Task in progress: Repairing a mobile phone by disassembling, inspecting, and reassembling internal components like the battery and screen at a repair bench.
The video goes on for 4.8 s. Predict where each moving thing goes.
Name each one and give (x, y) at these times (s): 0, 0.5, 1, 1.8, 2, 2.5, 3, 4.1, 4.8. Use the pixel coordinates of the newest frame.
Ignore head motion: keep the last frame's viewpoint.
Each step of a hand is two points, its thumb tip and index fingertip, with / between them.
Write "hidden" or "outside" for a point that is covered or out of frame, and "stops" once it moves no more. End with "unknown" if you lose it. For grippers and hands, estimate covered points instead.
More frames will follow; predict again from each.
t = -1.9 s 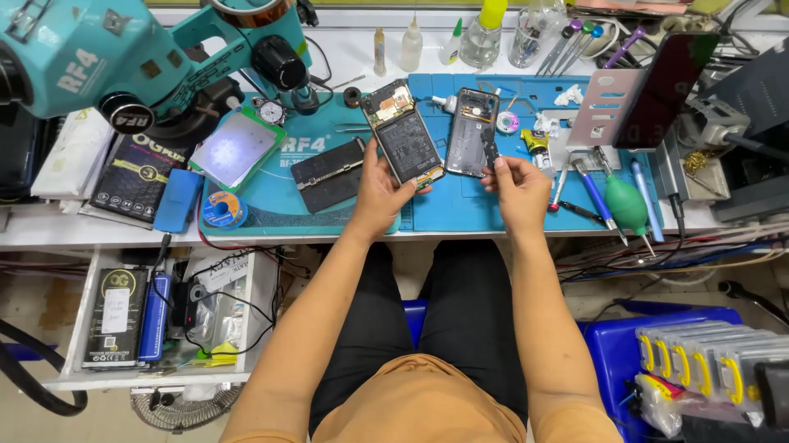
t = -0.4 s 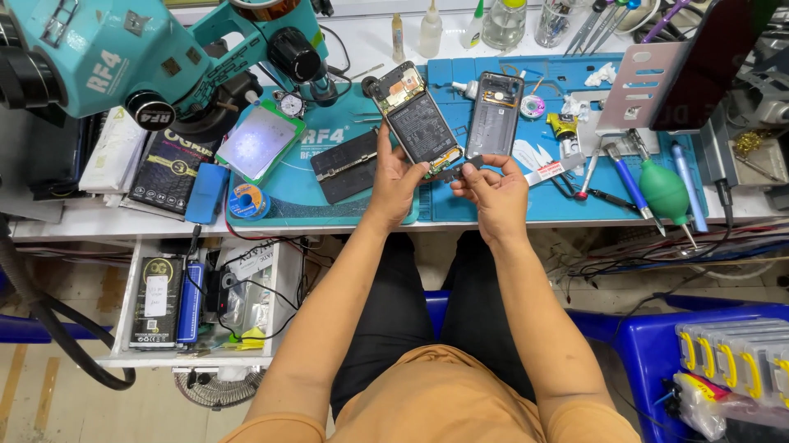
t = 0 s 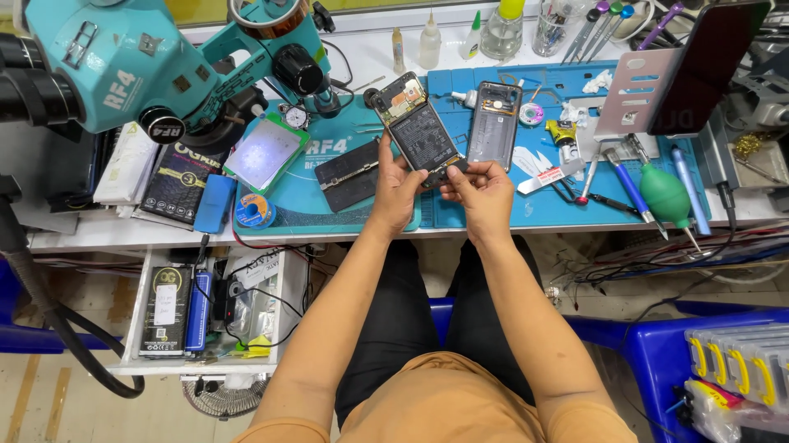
small black speaker cover piece: (445, 174) (443, 172) (444, 171) (446, 172) (445, 172) (444, 168) (445, 172) (479, 147) (472, 161)
left hand: (424, 171)/(386, 127) (425, 169)/(387, 128) (435, 175)/(387, 124) (436, 180)/(394, 125) (437, 179)/(393, 125) (426, 162)/(386, 126) (429, 163)/(391, 126) (441, 182)/(388, 126) (440, 175)/(385, 126)
right hand: (453, 168)/(464, 167) (448, 165)/(464, 167) (461, 162)/(455, 162) (465, 163)/(459, 173) (463, 164)/(459, 176) (456, 169)/(462, 148) (458, 170)/(460, 157) (489, 159)/(485, 158) (468, 162)/(468, 152)

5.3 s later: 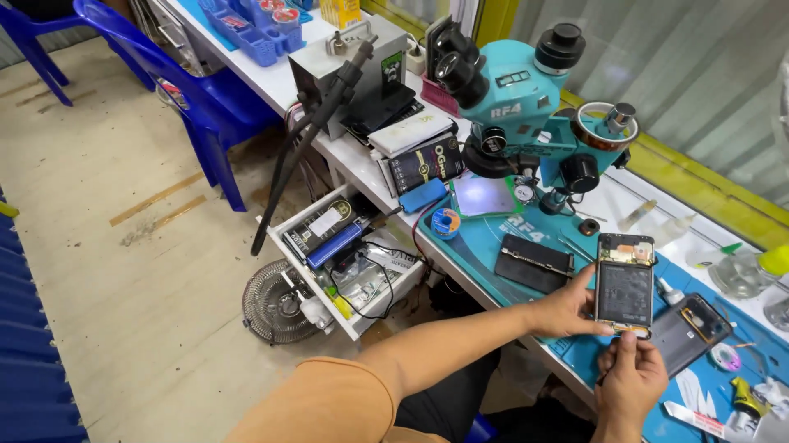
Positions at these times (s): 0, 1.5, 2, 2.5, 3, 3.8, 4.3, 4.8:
opened phone with exposed battery: (625, 285) (606, 272) (615, 276) (618, 281) stops
left hand: (610, 333)/(614, 261) (594, 324)/(578, 254) (598, 322)/(588, 256) (590, 307)/(590, 262) (597, 330)/(595, 263) (599, 332)/(600, 264) (607, 329)/(599, 262) (608, 330)/(603, 262)
right hand: (632, 332)/(624, 344) (633, 344)/(657, 351) (632, 337)/(651, 336) (633, 335)/(647, 337) (628, 332)/(644, 336) (635, 338)/(628, 337) (640, 341)/(628, 338) (631, 337)/(625, 331)

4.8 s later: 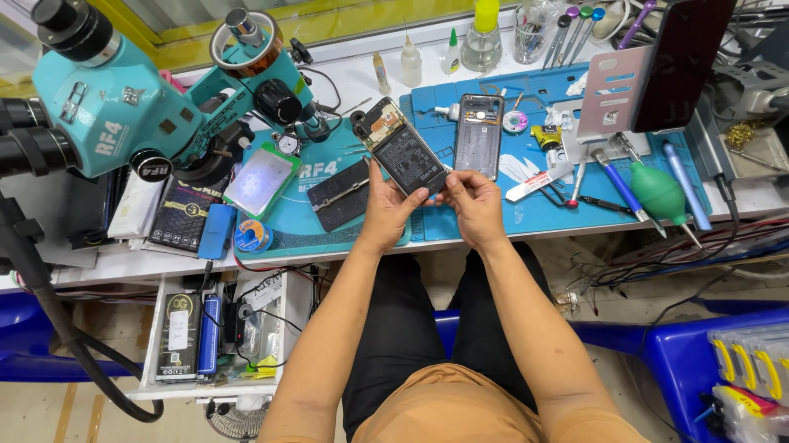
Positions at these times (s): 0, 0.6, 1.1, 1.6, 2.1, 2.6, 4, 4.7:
small black speaker cover piece: (433, 187) (420, 196) (425, 190) (432, 184) (436, 186) (437, 185) (442, 174) (448, 180)
left hand: (428, 192)/(379, 144) (428, 197)/(386, 152) (432, 191)/(388, 150) (420, 183)/(381, 148) (419, 186)/(384, 151) (425, 194)/(390, 151) (421, 188)/(396, 159) (429, 193)/(408, 161)
right hand: (450, 176)/(444, 175) (442, 187)/(439, 183) (439, 184)/(438, 177) (445, 178)/(443, 166) (443, 179)/(444, 170) (441, 185)/(446, 173) (435, 191)/(447, 170) (449, 179)/(448, 180)

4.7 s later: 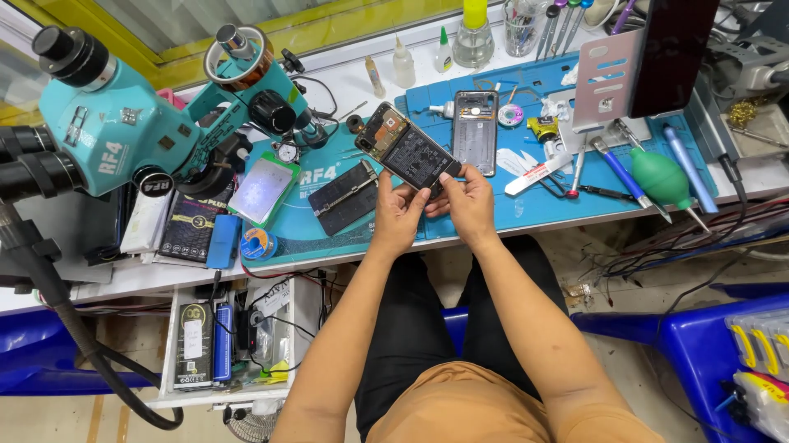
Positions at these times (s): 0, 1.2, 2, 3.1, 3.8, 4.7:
opened phone with exposed battery: (408, 149) (381, 156) (383, 166) (397, 149) (403, 150) (405, 150)
small black speaker cover piece: (445, 177) (410, 187) (435, 177) (454, 228) stops
left hand: (426, 191)/(403, 160) (412, 188)/(382, 163) (422, 189)/(391, 170) (403, 186)/(389, 161) (417, 193)/(393, 159) (418, 195)/(395, 158)
right hand: (445, 176)/(444, 177) (419, 206)/(418, 187) (452, 177)/(445, 173) (443, 176)/(440, 169) (447, 183)/(442, 173) (449, 184)/(446, 172)

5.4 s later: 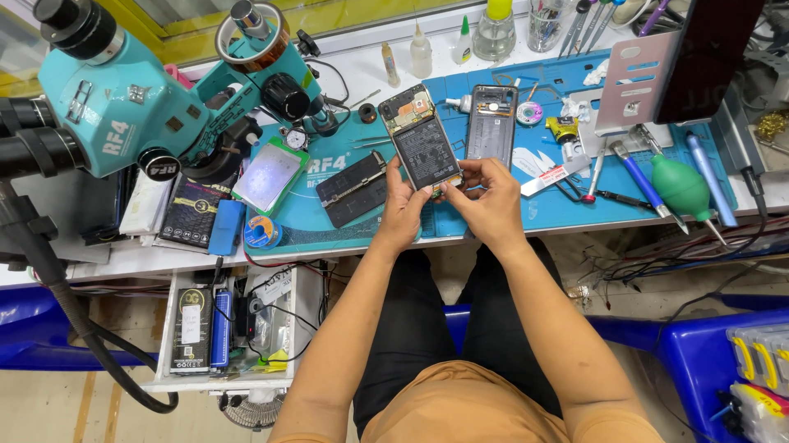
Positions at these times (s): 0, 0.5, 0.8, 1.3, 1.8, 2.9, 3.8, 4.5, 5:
small black speaker cover piece: (469, 234) (469, 234) (469, 234) (469, 234) (469, 234) (469, 234) (469, 183) (456, 186) (458, 186)
left hand: (427, 187)/(410, 150) (428, 189)/(411, 151) (428, 188)/(411, 153) (429, 190)/(414, 154) (430, 194)/(417, 154) (430, 191)/(413, 152) (441, 194)/(400, 155) (452, 208)/(406, 156) (451, 207)/(408, 158)
right hand: (445, 184)/(461, 163) (439, 187)/(463, 165) (440, 187)/(459, 165) (458, 180)/(459, 168) (462, 184)/(466, 176) (468, 182)/(463, 173) (484, 176)/(491, 168) (468, 175)/(475, 167) (466, 176)/(479, 169)

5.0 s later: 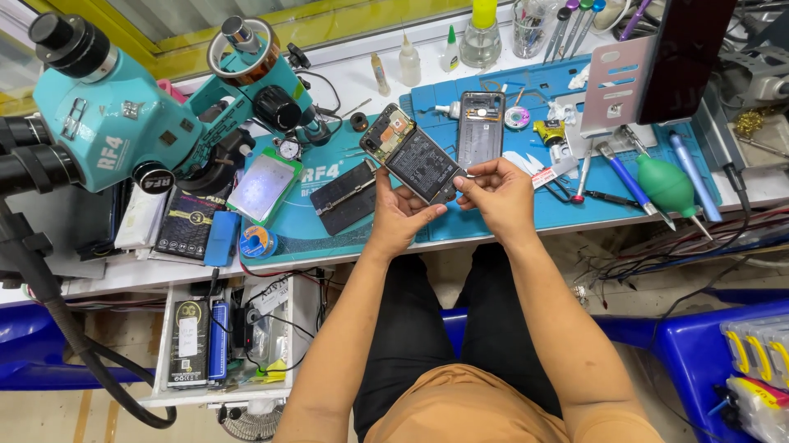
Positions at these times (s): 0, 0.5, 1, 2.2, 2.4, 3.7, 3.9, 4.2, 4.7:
small black speaker cover piece: (449, 190) (445, 193) (442, 190) (445, 196) (442, 195) (425, 202) (425, 203) stops
left hand: (444, 211)/(400, 164) (443, 209)/(402, 161) (443, 204)/(403, 153) (445, 205)/(415, 159) (442, 201)/(410, 155) (436, 193)/(400, 161) (438, 195)/(400, 162) (442, 197)/(403, 161) (440, 202)/(404, 158)
right hand: (457, 179)/(470, 172) (452, 183)/(460, 173) (451, 183)/(457, 178) (459, 181)/(464, 186) (460, 182)/(457, 180) (448, 202)/(440, 197) (447, 202)/(439, 199) (451, 201)/(445, 201) (453, 209)/(446, 208)

